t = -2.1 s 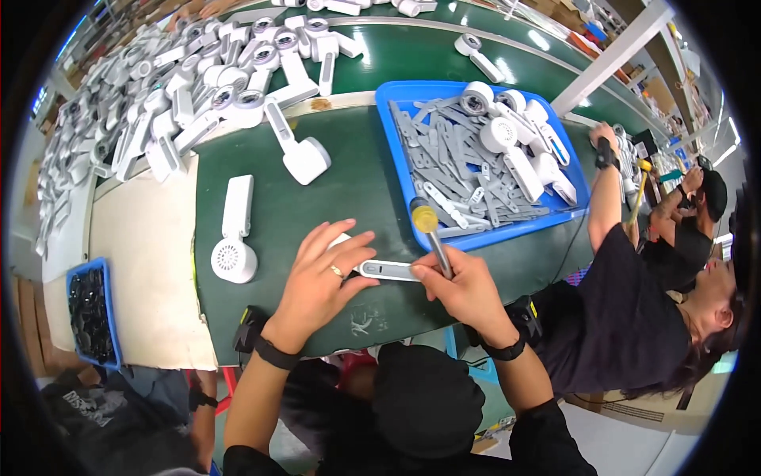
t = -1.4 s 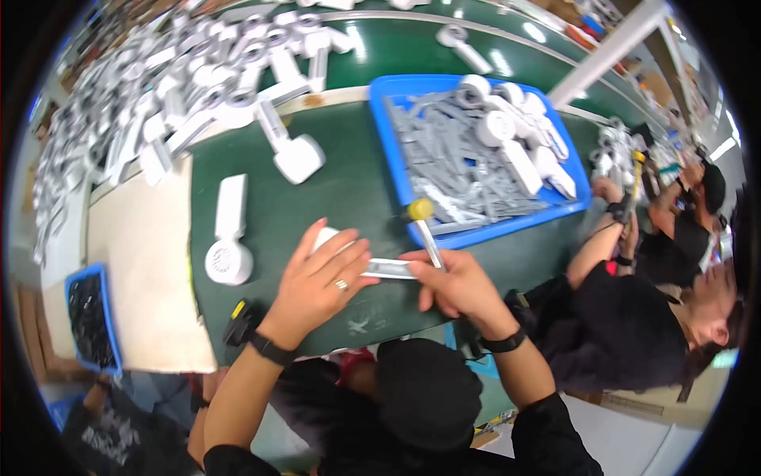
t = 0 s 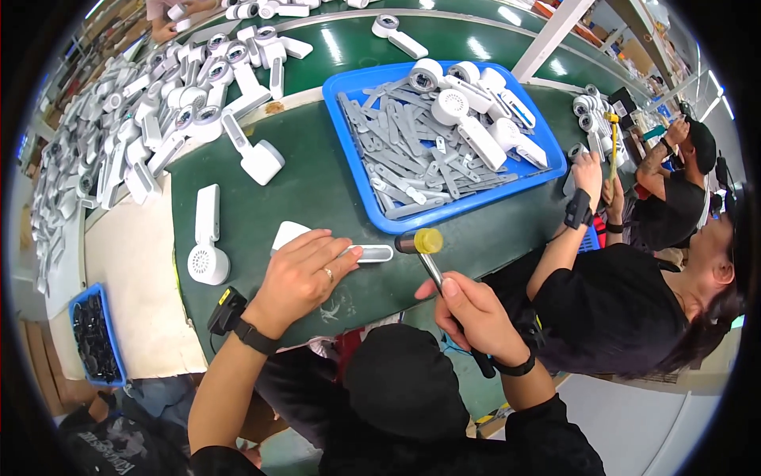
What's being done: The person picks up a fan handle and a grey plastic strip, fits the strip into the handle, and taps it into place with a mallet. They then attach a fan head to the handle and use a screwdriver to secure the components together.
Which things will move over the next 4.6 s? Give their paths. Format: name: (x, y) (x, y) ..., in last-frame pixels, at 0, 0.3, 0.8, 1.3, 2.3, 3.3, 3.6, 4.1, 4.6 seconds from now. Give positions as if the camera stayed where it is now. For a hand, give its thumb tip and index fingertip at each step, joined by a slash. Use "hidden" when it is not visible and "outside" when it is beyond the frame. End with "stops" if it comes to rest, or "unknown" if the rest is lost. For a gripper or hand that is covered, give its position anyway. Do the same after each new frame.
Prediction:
white handheld fan: hidden (336, 248) (334, 247) (325, 251) (319, 176) (299, 175) (288, 156) (250, 173) (226, 180)
mallet with yellow tip and black grip: (444, 289) (444, 286) (468, 248) (469, 240) (467, 243) (351, 243) stops
grey plastic strip: hidden (368, 253) (364, 252) (351, 252) (346, 165) (331, 162) (322, 151) (294, 171) (254, 180)
right hand: (445, 282)/(419, 299) (437, 279)/(418, 296) (454, 239)/(444, 251) (456, 233)/(448, 244) (451, 245)/(443, 240) (335, 157)/(344, 124) (339, 133)/(335, 124) (322, 155)/(301, 140) (480, 183)/(482, 169)

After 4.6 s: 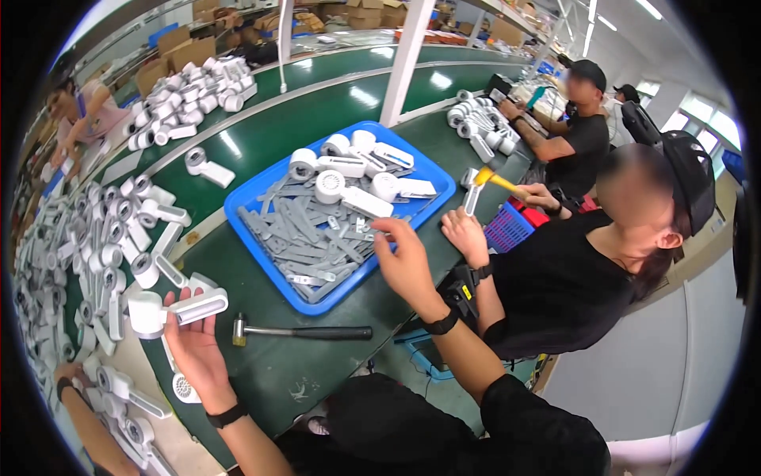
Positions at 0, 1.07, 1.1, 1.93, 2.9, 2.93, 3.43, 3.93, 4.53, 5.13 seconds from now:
white handheld fan: (176, 313) (193, 302) (192, 302) (203, 305) (182, 277) (184, 279) (202, 279) (212, 280) (197, 292) (187, 299)
grey plastic strip: (197, 307) (222, 296) (222, 296) (235, 299) (202, 300) (204, 301) (217, 307) (226, 309) (231, 302) (221, 303)
small screwdriver: hidden hidden hidden (127, 104) (234, 266) (234, 266) (240, 271) (244, 275) (248, 267) (250, 294)
left hand: (165, 317)/(171, 292) (188, 308)/(192, 285) (189, 306)/(193, 284) (201, 308)/(203, 287) (155, 279)/(193, 262) (157, 278)/(196, 263) (170, 273)/(215, 271) (183, 272)/(221, 281) (211, 296)/(210, 279) (207, 300)/(205, 283)
right hand: (374, 240)/(371, 227) (302, 205)/(288, 196) (281, 209)/(266, 200) (120, 124)/(124, 129) (249, 267)/(239, 262) (248, 269)/(239, 263) (247, 277)/(237, 269) (248, 279)/(242, 276) (248, 273)/(242, 271) (240, 311)/(234, 304)

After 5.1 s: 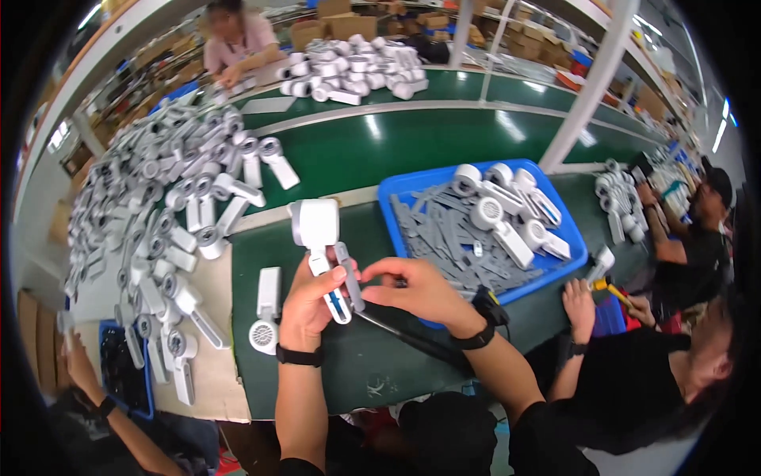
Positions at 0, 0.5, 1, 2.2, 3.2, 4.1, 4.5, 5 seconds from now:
white handheld fan: (319, 258) (372, 270) (330, 255) (301, 241) (312, 237) (343, 347) (367, 358) (359, 354)
mallet with yellow tip and black grip: (407, 337) (407, 337) (407, 337) (407, 337) (405, 329) (430, 347) (435, 341) (460, 343)
grey plastic strip: (350, 276) (394, 288) hidden hidden hidden hidden hidden hidden
small screwdriver: (386, 282) (421, 320) hidden outside hidden hidden hidden hidden
left hand: (342, 269)/(341, 251) (387, 285)/(377, 254) (319, 240)/(329, 232) (297, 236)/(313, 225) (300, 225)/(315, 211) (331, 362)/(326, 353) (360, 361)/(361, 331) (356, 367)/(349, 347)
right hand: (369, 294)/(365, 284) (407, 323)/(411, 319) (486, 425)/(496, 414) (325, 22)/(338, 7) (408, 344)/(406, 322) (430, 354)/(431, 343) (438, 351)/(440, 338) (461, 350)/(460, 342)

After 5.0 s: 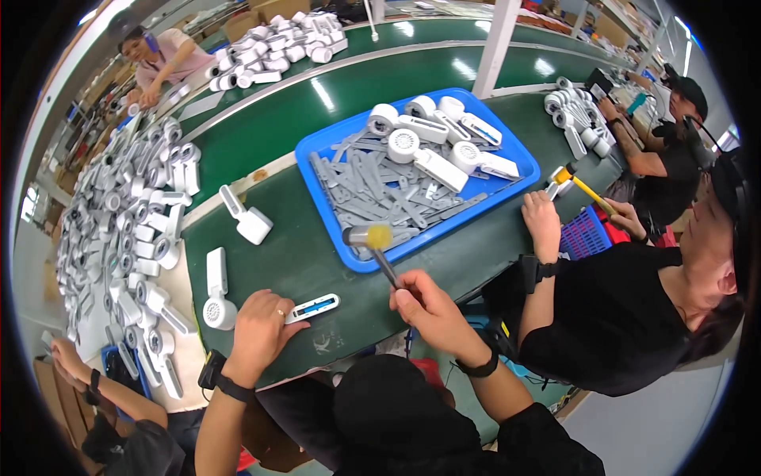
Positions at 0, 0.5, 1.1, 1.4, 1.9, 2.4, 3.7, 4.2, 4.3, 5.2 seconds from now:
mallet with yellow tip and black grip: (400, 287) (420, 280) (419, 285) (409, 294) (415, 291) (414, 278) (435, 246) (400, 258) (397, 261) (374, 278)
grey plastic strip: hidden hidden hidden hidden hidden hidden (355, 228) (327, 280) (326, 277) (320, 310)
left hand: (305, 330)/(291, 311) (373, 192)/(376, 175) (447, 167)/(459, 166) (461, 177)/(460, 176) (478, 179)/(474, 179) (414, 124)/(411, 121) (336, 253)/(365, 212) (273, 265)/(273, 227) (273, 290)/(271, 267) (307, 324)/(297, 307)
right hand: (396, 294)/(396, 285) (412, 286)/(422, 294) (409, 285)/(422, 289) (401, 290)/(411, 292) (404, 287)/(416, 291) (405, 282)/(410, 284) (418, 253)/(412, 253) (354, 270)/(353, 267) (353, 272)/(351, 268) (344, 300)/(337, 297)

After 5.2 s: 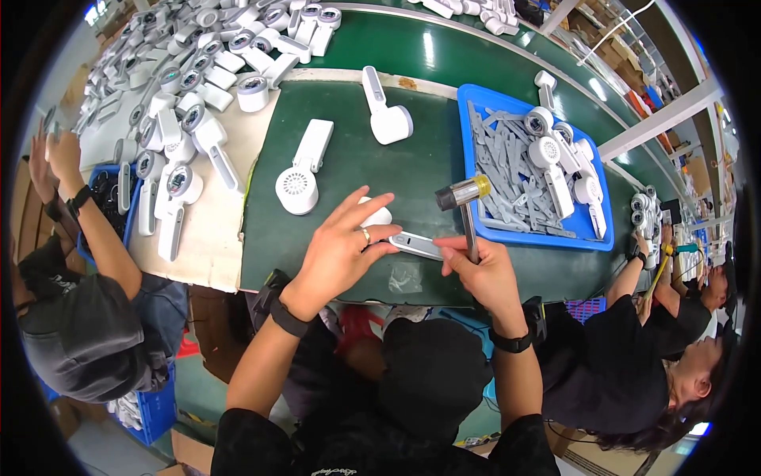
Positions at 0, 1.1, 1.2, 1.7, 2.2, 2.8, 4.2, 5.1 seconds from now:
white handheld fan: (395, 237) (400, 235) (399, 234) (401, 237) (400, 235) (400, 236) (416, 237) (424, 211)
mallet with yellow tip and black grip: (472, 244) (472, 249) (469, 243) (466, 242) (467, 249) (464, 249) (489, 293) (493, 290)
grey plastic strip: (415, 245) (418, 245) (417, 243) (419, 243) (419, 246) (417, 245) (431, 246) hidden
left hand: (391, 252)/(396, 230) (393, 251)/(396, 231) (392, 250)/(395, 233) (389, 253)/(392, 232) (389, 252)/(392, 232) (385, 252)/(389, 232) (410, 253)/(419, 243) (390, 240)/(402, 242)
right hand: (444, 250)/(435, 242) (445, 250)/(438, 243) (444, 247)/(437, 241) (440, 242)/(427, 245) (447, 239)/(426, 242) (440, 241)/(425, 244) (487, 296)/(496, 266) (490, 293)/(491, 267)

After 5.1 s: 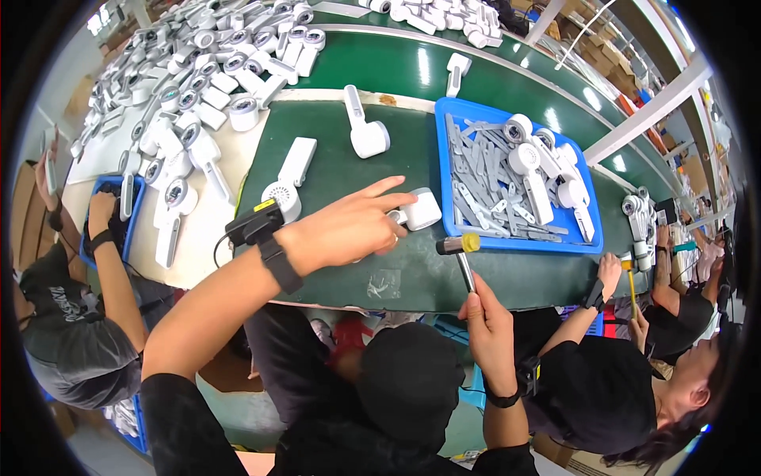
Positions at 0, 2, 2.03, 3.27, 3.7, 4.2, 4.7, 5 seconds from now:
mallet with yellow tip and black grip: (473, 294) (434, 265) (439, 267) (449, 252) (452, 237) (452, 245) (440, 250) (454, 249)
grey plastic strip: hidden (369, 236) (370, 237) (384, 224) (382, 224) (377, 233) stops
left hand: (368, 247)/(381, 248) (367, 249)/(344, 197) (367, 250)/(344, 197) (362, 250)/(378, 224) (363, 251)/(380, 226) (365, 250)/(361, 202) (367, 249)/(344, 189) (366, 248)/(351, 191)
right hand: (470, 296)/(471, 271) (433, 269)/(427, 242) (437, 270)/(433, 244) (449, 260)/(446, 225) (453, 265)/(438, 215) (454, 258)/(444, 213) (438, 267)/(418, 226) (447, 261)/(443, 225)

